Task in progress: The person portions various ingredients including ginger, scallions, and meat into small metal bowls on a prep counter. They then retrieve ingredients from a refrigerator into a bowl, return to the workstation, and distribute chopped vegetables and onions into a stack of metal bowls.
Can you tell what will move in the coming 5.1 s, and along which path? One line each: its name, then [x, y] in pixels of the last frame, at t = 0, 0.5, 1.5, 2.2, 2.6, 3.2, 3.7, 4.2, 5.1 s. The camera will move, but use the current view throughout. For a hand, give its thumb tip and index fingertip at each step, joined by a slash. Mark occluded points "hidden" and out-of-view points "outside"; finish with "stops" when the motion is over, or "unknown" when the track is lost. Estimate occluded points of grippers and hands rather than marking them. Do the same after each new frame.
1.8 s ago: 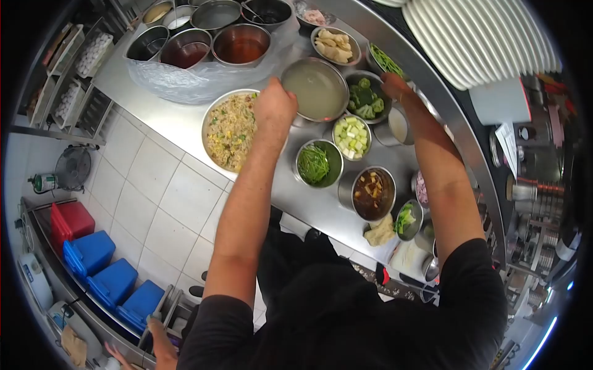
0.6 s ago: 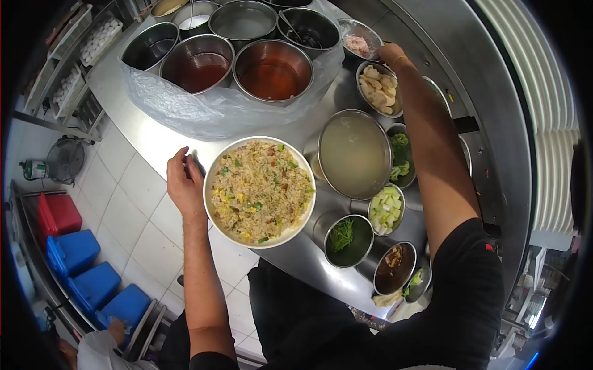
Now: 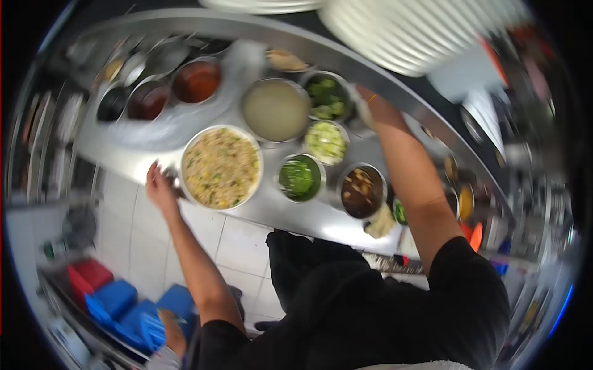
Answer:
plastic-wrapped metal bowl of pink minced meat: [343, 103] [438, 247] [411, 266] [379, 265] [375, 267] [396, 251] [392, 260] [389, 264] [384, 253]
left hand: [159, 170]/[158, 163] [302, 203]/[296, 189] [358, 272]/[324, 258] [299, 282]/[267, 268] [294, 271]/[263, 258] [308, 241]/[269, 235] [358, 261]/[314, 252] [396, 262]/[385, 249] [377, 267]/[364, 256]
right hand: [336, 57]/[336, 60] [429, 244]/[424, 246] [412, 263]/[409, 265] [392, 252]/[388, 252] [391, 255]/[386, 255] [409, 248]/[402, 248] [407, 253]/[401, 252] [396, 252]/[390, 250] [399, 252]/[394, 253]

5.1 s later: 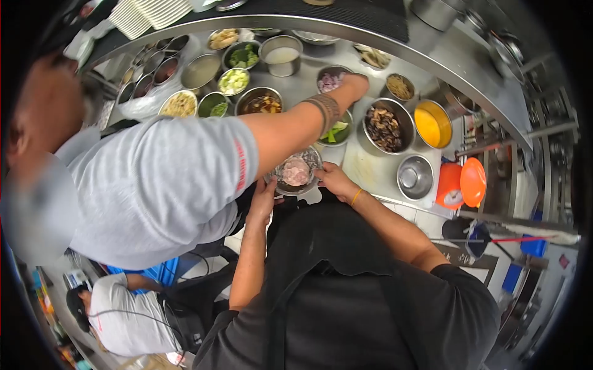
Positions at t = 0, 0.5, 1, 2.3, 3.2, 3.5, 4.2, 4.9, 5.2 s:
plastic-wrapped metal bowl of pink minced meat: [295, 170] [309, 166] [347, 175] [408, 175] stops
small metal portioning bowl: [415, 177] [415, 177] [415, 177] [379, 166] [310, 146] [270, 154] [273, 166] [332, 125] [321, 130]
pinch of shredded ginger: hidden hidden hidden hidden hidden hidden [399, 85] [341, 115] [318, 134]
left hand: [274, 178]/[270, 171] [288, 178]/[288, 178] [320, 180]/[323, 176] [372, 142]/[372, 148] [293, 141]/[288, 127] [252, 162]/[245, 146] [256, 172]/[249, 159] [308, 115]/[313, 117] [292, 121]/[304, 122]
right hand: [313, 169]/[313, 173] [328, 171]/[327, 175] [432, 183]/[440, 185] [409, 170]/[409, 158] [336, 190]/[334, 190] [375, 111]/[378, 111] [400, 83]/[399, 80] [348, 115]/[343, 107] [329, 113]/[331, 110]

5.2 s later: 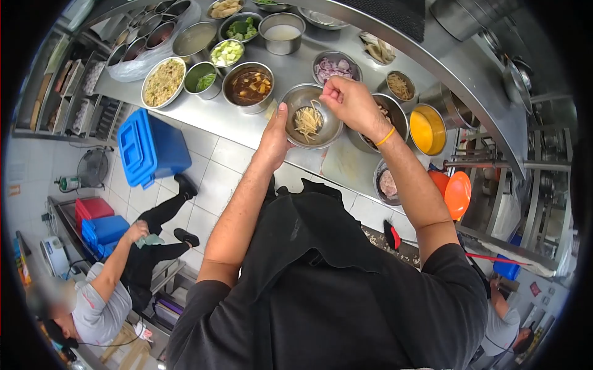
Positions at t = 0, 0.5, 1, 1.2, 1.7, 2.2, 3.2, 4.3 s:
small metal portioning bowl: [311, 117] [290, 120] [274, 120] [267, 122] [228, 134] [186, 155] [204, 129] [204, 118]
pinch of shredded ginger: [308, 121] [281, 127] [265, 133] [262, 132] [225, 144] [184, 163] [202, 137] [201, 133]
handful of chopped scallions: hidden hidden hidden hidden hidden [223, 56] [232, 56] [207, 122]
left hand: [282, 104]/[294, 106] [262, 113]/[272, 105] [244, 116]/[259, 112] [235, 118]/[250, 116] [206, 137]/[214, 131] [169, 161]/[176, 155] [186, 132]/[194, 129] [181, 122]/[193, 119]
right hand: [324, 101]/[326, 98] [291, 134]/[294, 120] [276, 131]/[272, 124] [274, 112]/[277, 99] [231, 65]/[236, 59] [221, 63]/[219, 50] [231, 59]/[227, 53] [192, 110]/[191, 110]

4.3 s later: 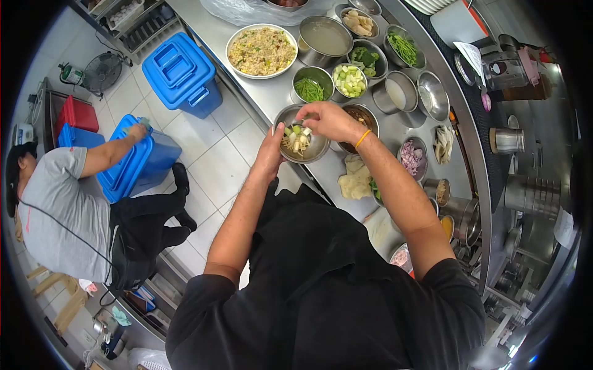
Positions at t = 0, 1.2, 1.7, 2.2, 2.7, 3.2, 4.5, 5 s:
small metal portioning bowl: [302, 133] [444, 143] [428, 136] stops
handful of chopped scallions: [299, 137] [443, 145] [423, 137] stops
pale yellow cleaning cloth: [355, 178] [355, 178] [361, 177] [355, 179] [342, 185] [342, 185] [346, 179] [346, 178]
left hand: [281, 124]/[288, 124] [312, 173]/[316, 168] [358, 184]/[360, 178] [360, 179]/[352, 176] [251, 180]/[248, 178] [226, 219]/[228, 226] [232, 216]/[231, 219] [230, 199]/[228, 205]
right hand: [306, 125]/[303, 122] [447, 155]/[444, 154] [433, 147]/[437, 154] [368, 113]/[364, 105] [384, 100]/[385, 97] [376, 91]/[379, 86] [352, 195]/[349, 188] [344, 189]/[343, 185]

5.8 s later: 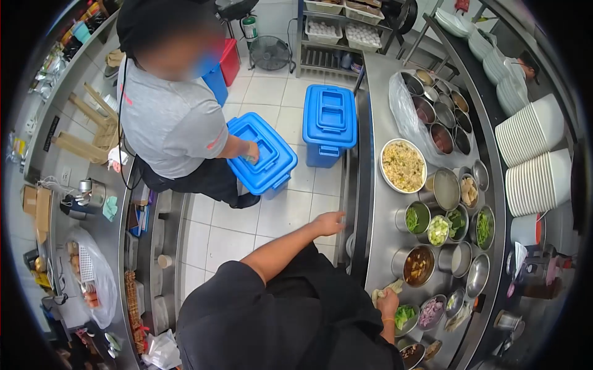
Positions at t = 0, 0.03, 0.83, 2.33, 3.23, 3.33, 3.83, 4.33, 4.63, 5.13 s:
left hand: [342, 225]/[344, 212] [334, 224]/[335, 211] [305, 232]/[301, 226] [305, 237]/[303, 232] [310, 257]/[309, 254] [312, 266]/[310, 262] [318, 288]/[316, 280] [314, 291]/[313, 280] [309, 290]/[308, 278] [297, 284]/[297, 271]
right hand: [384, 297]/[385, 297] [385, 297]/[385, 296] [379, 291]/[383, 286] [379, 296]/[384, 292] [362, 355]/[372, 350] [350, 362]/[364, 359] [332, 367]/[340, 363] [333, 365]/[340, 361] [338, 363]/[342, 359] [339, 363]/[346, 361]

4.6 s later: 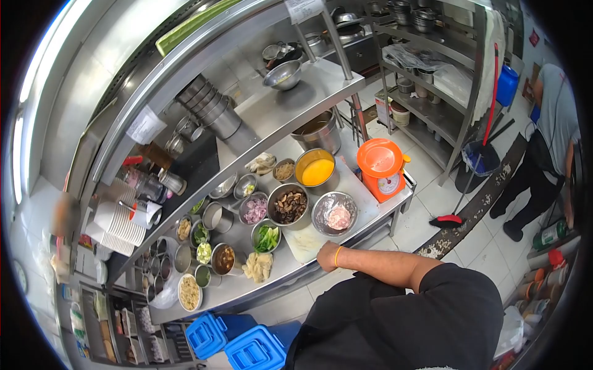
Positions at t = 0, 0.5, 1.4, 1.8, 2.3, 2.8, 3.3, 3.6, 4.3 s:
metal bowl of brown meat pieces: [160, 236] [160, 236] [160, 236] [160, 236] [160, 236] [171, 223] [183, 216] [193, 210] [237, 184]
left hand: [307, 314]/[302, 318] [307, 325]/[301, 328] [304, 321]/[295, 322] [284, 327]/[279, 332] [274, 324]/[275, 328] [274, 328]/[277, 330] [239, 321]/[243, 320] [199, 302]/[204, 299] [233, 207]/[232, 209]
right hand: [330, 265]/[328, 261] [326, 268]/[326, 257] [317, 264]/[322, 261] [269, 265]/[272, 257] [181, 229]/[183, 228] [176, 215]/[182, 214] [170, 213]/[174, 214] [188, 191]/[192, 194] [266, 171]/[272, 167]

